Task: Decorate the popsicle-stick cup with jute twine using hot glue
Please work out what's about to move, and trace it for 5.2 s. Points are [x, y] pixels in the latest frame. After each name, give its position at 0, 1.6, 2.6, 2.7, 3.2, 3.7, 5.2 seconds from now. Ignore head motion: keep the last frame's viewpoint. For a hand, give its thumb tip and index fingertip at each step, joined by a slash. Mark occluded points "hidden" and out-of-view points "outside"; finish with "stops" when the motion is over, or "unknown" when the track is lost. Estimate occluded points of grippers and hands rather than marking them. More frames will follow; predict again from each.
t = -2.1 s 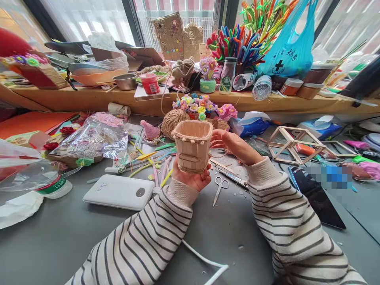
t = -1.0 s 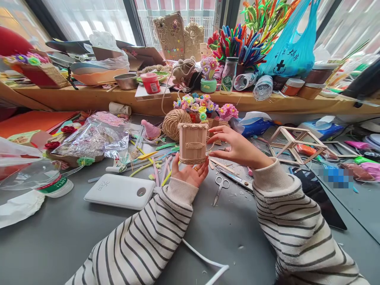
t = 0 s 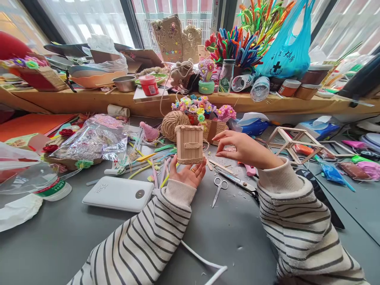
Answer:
popsicle-stick cup: [190, 145] [190, 148] [210, 168] [212, 164] [217, 162] [216, 163] [214, 161]
length of jute twine: [206, 146] hidden [216, 138] [214, 138] [206, 139] [204, 145] hidden
right hand: [217, 154]/[218, 157] [226, 163]/[230, 169] [232, 153]/[226, 152] [233, 150]/[227, 148] [234, 147]/[225, 148] [225, 162]/[217, 163] [229, 146]/[227, 151]

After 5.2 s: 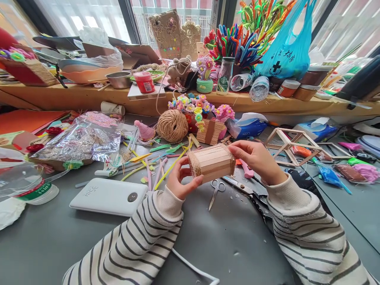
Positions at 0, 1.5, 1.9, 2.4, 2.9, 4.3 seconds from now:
popsicle-stick cup: [211, 163] [201, 158] [207, 156] [209, 156] [190, 145] [211, 143]
length of jute twine: hidden hidden hidden hidden [198, 171] [212, 171]
left hand: [203, 176]/[193, 158] [183, 155]/[212, 169] [179, 156]/[211, 177] [211, 185]/[192, 158] [182, 164]/[187, 152] [208, 186]/[209, 180]
right hand: [227, 148]/[225, 153] [221, 172]/[213, 142] [213, 162]/[212, 142] [209, 157]/[215, 143] [213, 154]/[210, 152] [214, 152]/[214, 148]

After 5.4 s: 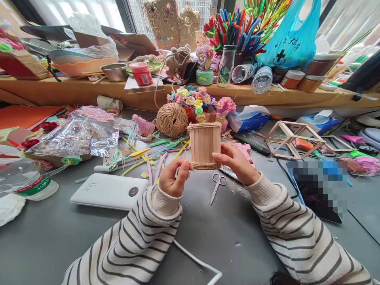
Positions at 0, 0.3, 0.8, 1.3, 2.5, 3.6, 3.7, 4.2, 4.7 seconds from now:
popsicle-stick cup: [205, 146] [207, 144] [209, 144] [208, 146] [202, 143] [210, 142] stops
left hand: [186, 164]/[192, 171] [187, 163]/[191, 174] [187, 165]/[190, 175] [191, 164]/[190, 173] [192, 161]/[187, 167] [192, 165]/[194, 167] stops
right hand: [211, 154]/[209, 148] [214, 153]/[209, 148] [218, 152]/[208, 150] [223, 151]/[205, 149] [220, 144]/[215, 148] [217, 155]/[208, 148] [218, 154]/[208, 148] [219, 157]/[208, 151] [223, 152]/[207, 148]

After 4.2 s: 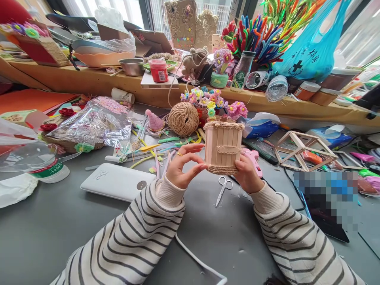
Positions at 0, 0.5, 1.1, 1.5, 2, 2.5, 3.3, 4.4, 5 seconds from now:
popsicle-stick cup: [224, 147] [225, 146] [230, 142] [230, 142] [232, 143] [233, 143] [216, 147] [181, 144] [179, 136]
length of jute twine: [208, 165] [208, 164] [210, 157] [211, 160] [212, 162] [212, 160] [210, 166] [202, 168] [204, 154]
left hand: [206, 165]/[203, 167] [206, 164]/[206, 165] [208, 162]/[209, 156] [211, 165]/[211, 157] [211, 168]/[211, 160] [213, 174]/[210, 157] [211, 169]/[204, 157] [166, 146]/[187, 143] [167, 141]/[190, 142]
right hand: [232, 160]/[219, 153] [236, 155]/[219, 149] [244, 149]/[219, 148] [246, 149]/[221, 148] [246, 151]/[221, 148] [245, 153]/[224, 147] [218, 162]/[214, 151] [202, 154]/[195, 154] [209, 151]/[208, 154]

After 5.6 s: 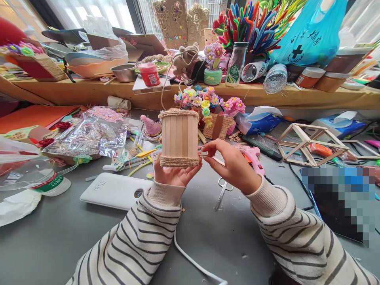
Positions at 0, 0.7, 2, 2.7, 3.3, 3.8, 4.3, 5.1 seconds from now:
popsicle-stick cup: [179, 139] [175, 142] [182, 141] [182, 141] [207, 156] [201, 150] [208, 155] [221, 148]
length of jute twine: [199, 155] [203, 158] [203, 159] [202, 159] [190, 176] [194, 171] [196, 172] [197, 159]
left hand: [160, 150]/[186, 146] [155, 151]/[177, 141] [163, 152]/[182, 141] [164, 152]/[181, 141] [197, 175]/[198, 155] [180, 154]/[195, 145] [182, 155]/[201, 150] [177, 155]/[177, 152]
right hand: [205, 157]/[203, 154] [209, 162]/[209, 164] [208, 160]/[204, 161] [209, 160]/[206, 160] [222, 144]/[219, 144] [217, 152]/[218, 131] [222, 145]/[220, 152] [236, 131]/[232, 137]

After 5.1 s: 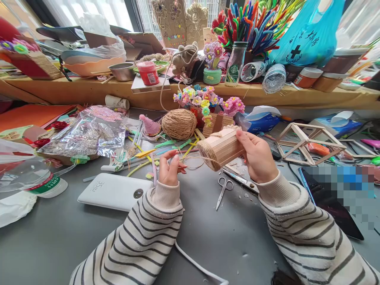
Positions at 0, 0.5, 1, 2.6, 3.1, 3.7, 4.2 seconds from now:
popsicle-stick cup: [221, 147] [223, 140] [216, 141] [195, 145] [201, 149] [210, 156] [212, 159]
length of jute twine: [197, 158] [209, 170] [194, 160] [167, 164] [171, 168] [174, 172] [176, 173]
pink hot glue gun: hidden hidden hidden hidden [260, 134] [240, 139] [236, 142]
left hand: [177, 154]/[177, 151] [196, 181]/[203, 184] [210, 176]/[205, 157] [191, 165]/[176, 145] [197, 170]/[181, 146] [202, 175]/[189, 148] [204, 177]/[191, 149]

